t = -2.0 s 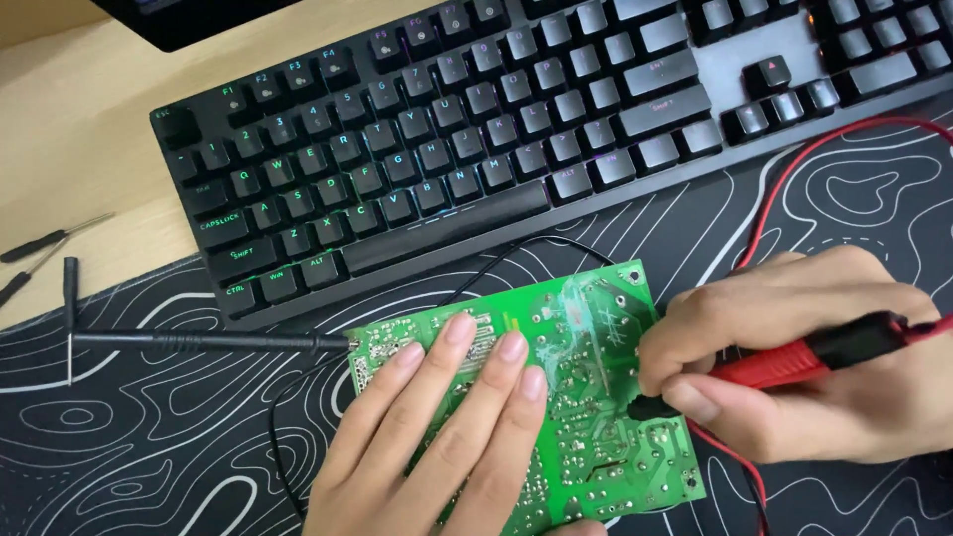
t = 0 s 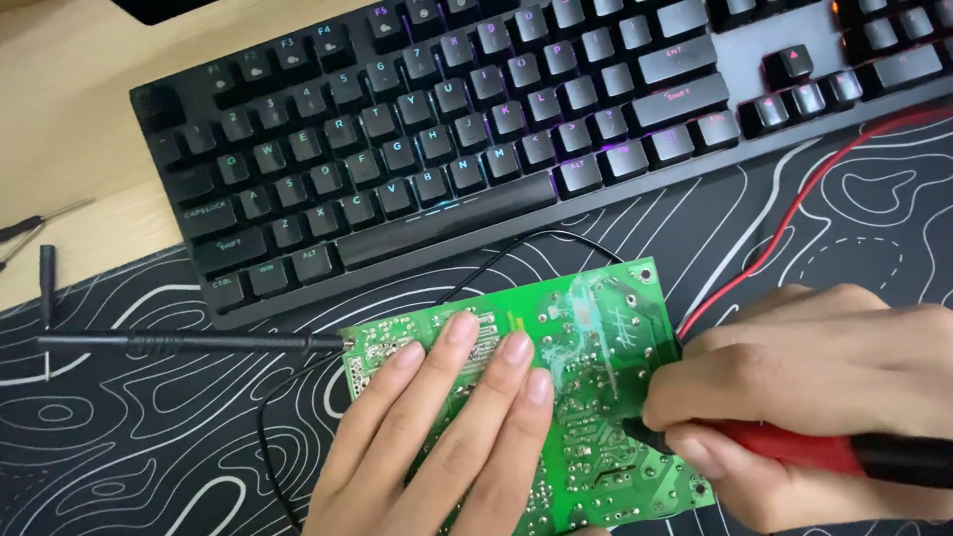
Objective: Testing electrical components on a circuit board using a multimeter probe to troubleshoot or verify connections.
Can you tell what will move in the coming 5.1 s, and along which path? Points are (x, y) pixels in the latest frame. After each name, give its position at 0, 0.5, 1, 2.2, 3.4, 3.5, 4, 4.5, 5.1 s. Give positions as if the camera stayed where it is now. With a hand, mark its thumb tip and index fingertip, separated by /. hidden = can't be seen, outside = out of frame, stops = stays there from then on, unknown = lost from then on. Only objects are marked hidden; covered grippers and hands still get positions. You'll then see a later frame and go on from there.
red multimeter probe: hidden hidden hidden (763, 406) (763, 406) (759, 421) (763, 422) (767, 391) (786, 343)
left hand: (545, 413)/(546, 385) outside/(552, 379) outside/(558, 379) (544, 405)/(554, 393) (544, 410)/(558, 391) (543, 415)/(558, 392) (543, 416)/(559, 393) (540, 417)/(554, 391) (542, 409)/(554, 388)

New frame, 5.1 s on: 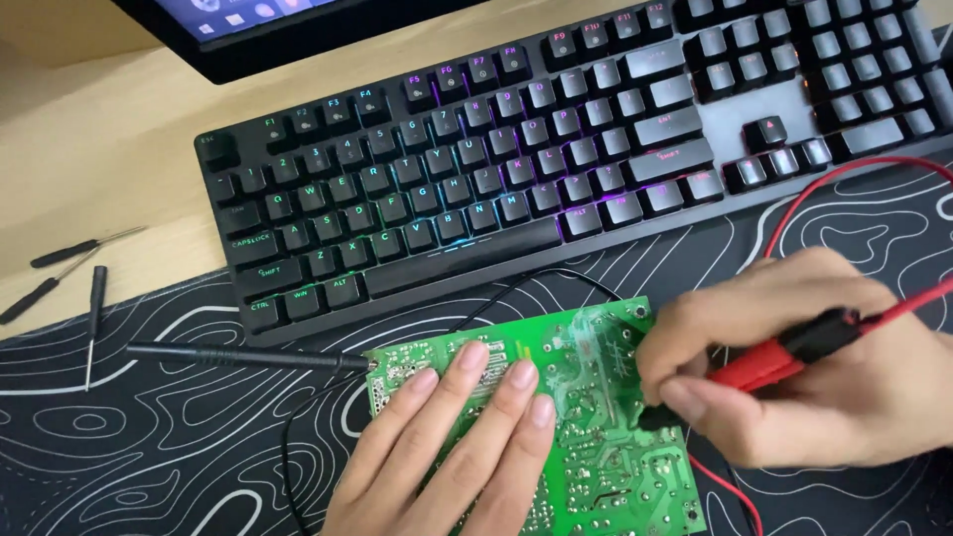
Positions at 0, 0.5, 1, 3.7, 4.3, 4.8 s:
red multimeter probe: (756, 366) (765, 354) (762, 418) hidden hidden (778, 323)
left hand: (541, 423)/(551, 403) (540, 423)/(551, 406) (536, 425)/(549, 402) (530, 434)/(544, 407) (532, 442)/(547, 409) (535, 440)/(548, 413)
right hand: (661, 393)/(661, 414) (667, 369)/(661, 394) (676, 437)/(675, 463) unknown

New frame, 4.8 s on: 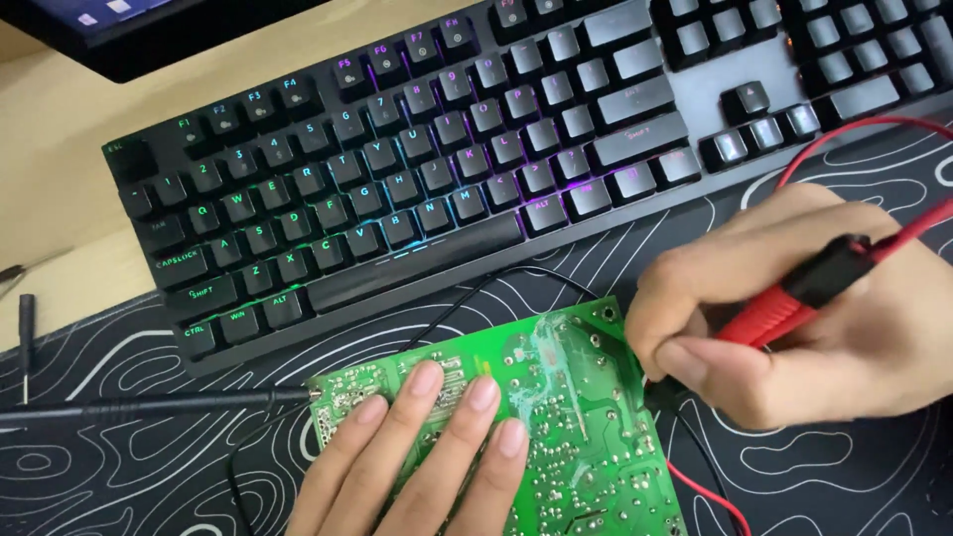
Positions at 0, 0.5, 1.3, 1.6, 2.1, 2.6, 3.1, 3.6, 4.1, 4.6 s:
red multimeter probe: (767, 319) (764, 331) (764, 332) (760, 334) (772, 264) (771, 274) (765, 267) (764, 268) (754, 272) (760, 266)
left hand: (508, 453)/(518, 425) (508, 456)/(519, 428) (510, 460)/(520, 429) (511, 461)/(520, 427) (514, 474)/(522, 432) (520, 481)/(525, 429) (513, 476)/(524, 429) (518, 448)/(527, 422) (516, 434)/(521, 413) (518, 437)/(523, 417)
right hand: (665, 352)/(668, 386) (667, 359)/(677, 389) (664, 360)/(678, 390) (671, 365)/(674, 402) (666, 299)/(621, 289) (658, 284)/(624, 333) (651, 290)/(626, 334) (658, 292)/(639, 341) (645, 304)/(629, 336) (656, 294)/(642, 341)

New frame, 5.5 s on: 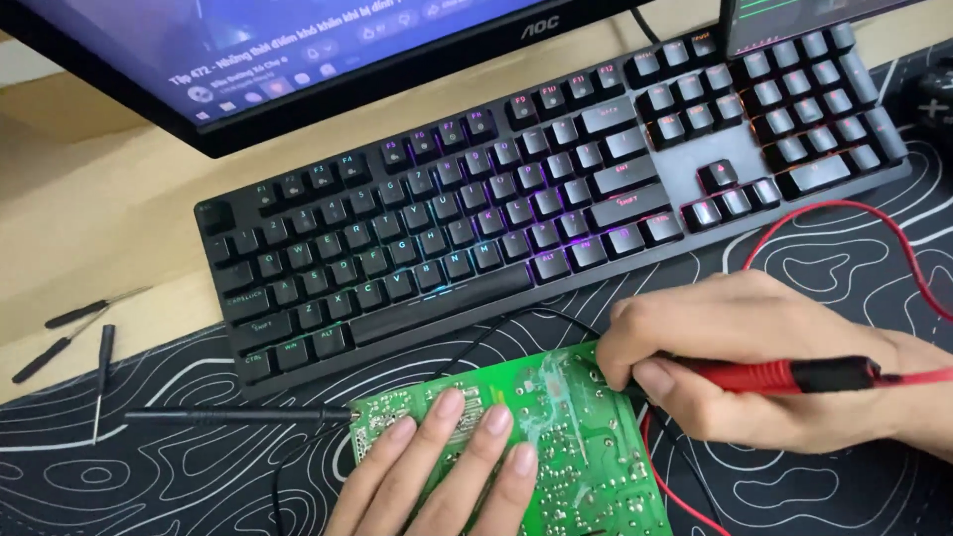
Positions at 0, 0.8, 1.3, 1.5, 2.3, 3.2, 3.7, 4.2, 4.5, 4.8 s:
red multimeter probe: (755, 378) (760, 387) (764, 378) (759, 379) (740, 379) (738, 365) (737, 344) (745, 353) (740, 365) (746, 356)
right hand: (645, 368)/(630, 394) (655, 358)/(632, 391) (653, 353)/(633, 384) (652, 346)/(625, 377) (632, 341)/(608, 368) (640, 342)/(615, 364) (652, 333)/(625, 364) (649, 333)/(624, 367) (638, 342)/(610, 368) (652, 337)/(619, 370)

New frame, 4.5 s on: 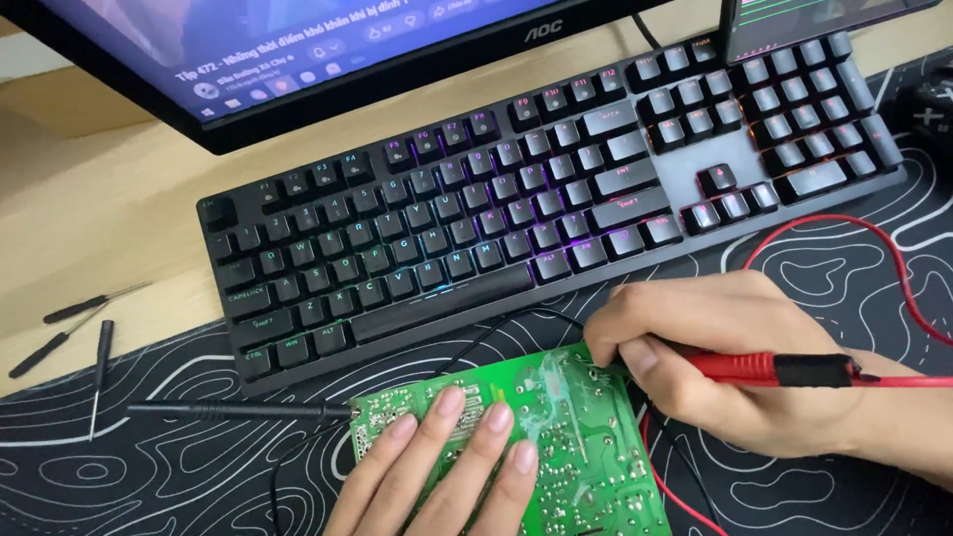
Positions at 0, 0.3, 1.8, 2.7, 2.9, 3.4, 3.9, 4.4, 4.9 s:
red multimeter probe: (736, 368) (741, 359) (737, 357) (729, 369) (730, 371) (728, 393) (744, 390) (728, 353) (710, 346)
right hand: (636, 344)/(607, 370) (649, 339)/(616, 372) (637, 335)/(606, 361) (622, 348)/(597, 365) (622, 349)/(594, 364) (616, 360)/(595, 371) (634, 353)/(606, 371) (624, 344)/(602, 358) (610, 380)/(589, 354)

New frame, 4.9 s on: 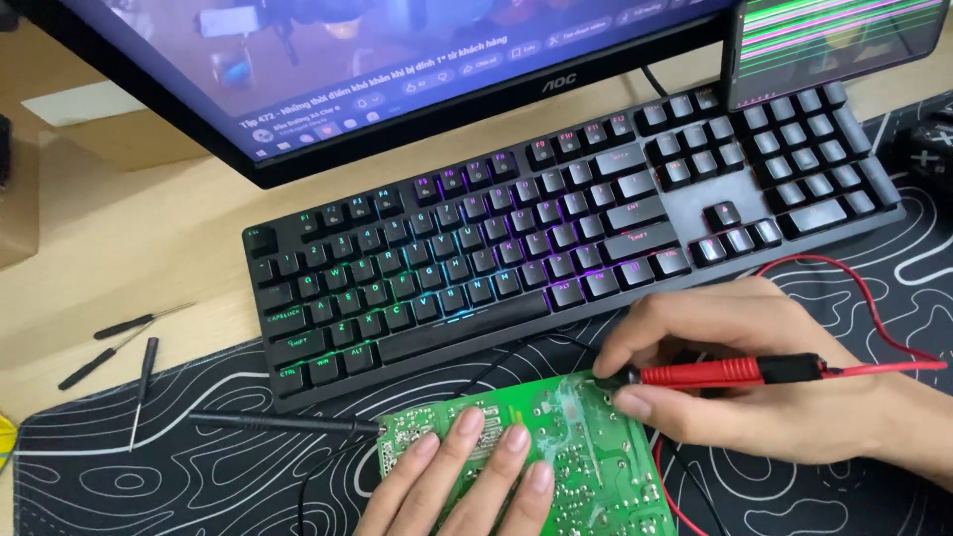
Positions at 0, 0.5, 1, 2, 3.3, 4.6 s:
red multimeter probe: (712, 372) (727, 373) (729, 381) (730, 365) (749, 374) (743, 389)
right hand: (618, 402)/(599, 377) (629, 379)/(614, 374) (624, 396)/(618, 381) (623, 383)/(626, 386) (643, 385)/(653, 395) (646, 417)/(624, 381)

